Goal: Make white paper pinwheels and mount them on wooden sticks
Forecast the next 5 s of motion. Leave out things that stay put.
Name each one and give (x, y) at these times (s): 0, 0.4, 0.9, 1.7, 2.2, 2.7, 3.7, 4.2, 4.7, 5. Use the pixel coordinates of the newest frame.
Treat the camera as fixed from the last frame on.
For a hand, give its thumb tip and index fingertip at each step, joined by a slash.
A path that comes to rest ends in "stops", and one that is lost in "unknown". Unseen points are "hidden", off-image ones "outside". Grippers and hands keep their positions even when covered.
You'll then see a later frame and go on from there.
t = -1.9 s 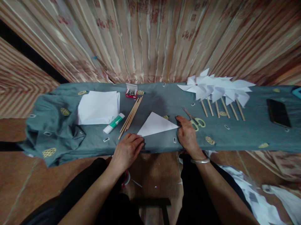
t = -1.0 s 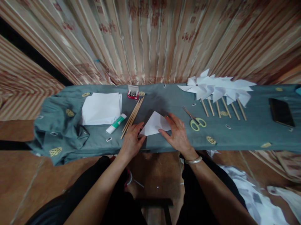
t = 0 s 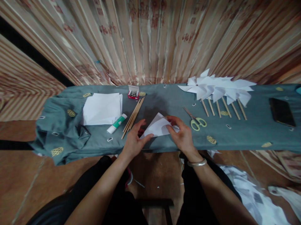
white square sheet of paper: (159, 126) (162, 130) (159, 127) (165, 131) (165, 129) (166, 128) stops
left hand: (151, 134)/(145, 120) (154, 130)/(153, 128) (151, 131)/(147, 117) (152, 138)/(155, 140) (152, 135)/(154, 135) (158, 137)/(164, 126) (169, 148)/(168, 131) stops
right hand: (168, 125)/(166, 118) (172, 131)/(169, 132) (172, 137)/(166, 129) (175, 144)/(169, 141) (178, 135)/(175, 135) (177, 130)/(174, 130) (176, 128)/(175, 126) (176, 128)/(175, 126) (176, 128)/(175, 126) (175, 128)/(176, 122)

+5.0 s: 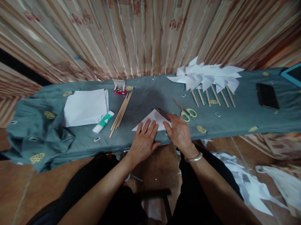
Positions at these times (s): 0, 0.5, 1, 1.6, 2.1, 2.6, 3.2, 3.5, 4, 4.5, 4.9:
white square sheet of paper: (155, 121) (154, 120) (155, 122) (155, 122) (153, 122) (157, 120) (149, 124) (143, 117) (137, 117) (116, 102) (124, 105)
scissors with light green handles: (185, 111) (185, 111) (185, 111) (185, 111) (185, 111) (185, 111) (183, 112) (180, 114) (157, 136) (160, 142) (155, 146)
right hand: (164, 122)/(166, 115) (160, 127)/(162, 117) (172, 127)/(170, 118) (179, 127)/(173, 119) (169, 127)/(167, 125) (176, 125)/(173, 123) (185, 115)/(185, 111) (182, 117)/(181, 113) (160, 145)/(157, 136) (162, 150)/(155, 139) (156, 159)/(146, 143)

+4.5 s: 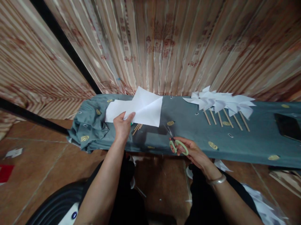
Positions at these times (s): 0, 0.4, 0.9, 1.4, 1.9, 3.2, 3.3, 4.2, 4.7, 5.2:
white square sheet of paper: (146, 108) (151, 110) (156, 112) (156, 112) (156, 112) (156, 112) (155, 112) (155, 112) (156, 113) (161, 117)
left hand: (135, 113)/(133, 113) (142, 115)/(139, 114) (145, 117)/(143, 116) (146, 117)/(144, 116) (146, 118)/(144, 117) (146, 117)/(143, 116) (146, 117)/(143, 117) (146, 117)/(143, 117) (146, 118)/(144, 118) (151, 120)/(148, 119)
right hand: (176, 147)/(170, 140) (170, 151)/(162, 141) (170, 150)/(162, 142) (170, 150)/(162, 142) (170, 150)/(162, 142) (168, 152)/(162, 143) (168, 151)/(162, 143) (167, 150)/(162, 144) stops

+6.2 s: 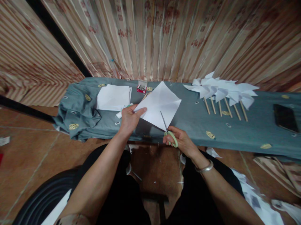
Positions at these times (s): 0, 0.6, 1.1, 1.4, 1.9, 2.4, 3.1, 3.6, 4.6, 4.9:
white square sheet of paper: (160, 105) (161, 106) (160, 105) (160, 106) (161, 106) (161, 105) (162, 107) (162, 107) (162, 118) (170, 133)
scissors with light green handles: (167, 131) (168, 131) (168, 132) (168, 132) (169, 131) (168, 131) (169, 132) (169, 131) (206, 118) (191, 119)
left hand: (148, 109)/(146, 108) (148, 109)/(146, 109) (148, 110)/(146, 110) (149, 110)/(146, 111) (149, 110)/(147, 111) (150, 110)/(147, 111) (150, 111)/(147, 111) (150, 110)/(147, 111) (151, 120)/(148, 115) (162, 129)/(159, 123)
right hand: (164, 137)/(167, 135) (163, 138)/(167, 134) (164, 137)/(166, 135) (166, 134)/(166, 137) (166, 135)/(168, 136) (166, 135)/(167, 136) (168, 134)/(167, 139) (167, 134)/(168, 138) (192, 125)/(197, 112) (182, 128)/(185, 114)

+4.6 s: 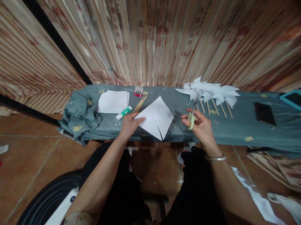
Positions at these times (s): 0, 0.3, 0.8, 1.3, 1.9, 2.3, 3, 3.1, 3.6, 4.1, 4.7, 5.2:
white square sheet of paper: (157, 117) (164, 129) (166, 102) (161, 102) (157, 94) (165, 97) (163, 98) stops
scissors with light green handles: (192, 114) (181, 116) (187, 103) (183, 109) (169, 132) (173, 128) stops
left hand: (147, 119)/(144, 116) (156, 126)/(154, 121) (166, 129)/(154, 111) (158, 110)/(156, 109) (157, 102)/(155, 101) (163, 105)/(162, 106) (160, 107)/(160, 109) (160, 107)/(160, 109) (161, 107)/(160, 108) stops
right hand: (181, 121)/(185, 111) (173, 124)/(176, 113) (176, 106)/(180, 104) (175, 108)/(176, 111) (163, 137)/(162, 133) (170, 129)/(165, 133) (167, 129)/(162, 132) (166, 129)/(162, 132) stops

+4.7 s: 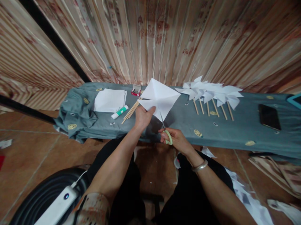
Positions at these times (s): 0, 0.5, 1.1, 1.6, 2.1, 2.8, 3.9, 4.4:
white square sheet of paper: (158, 99) (157, 99) (161, 102) (160, 101) (164, 103) (164, 105) (161, 106) (161, 106)
left hand: (155, 107)/(156, 106) (154, 108)/(155, 106) (158, 110)/(157, 111) (157, 110)/(157, 110) (160, 112)/(159, 112) (161, 114)/(159, 113) (160, 114)/(158, 111) (159, 113)/(157, 110)

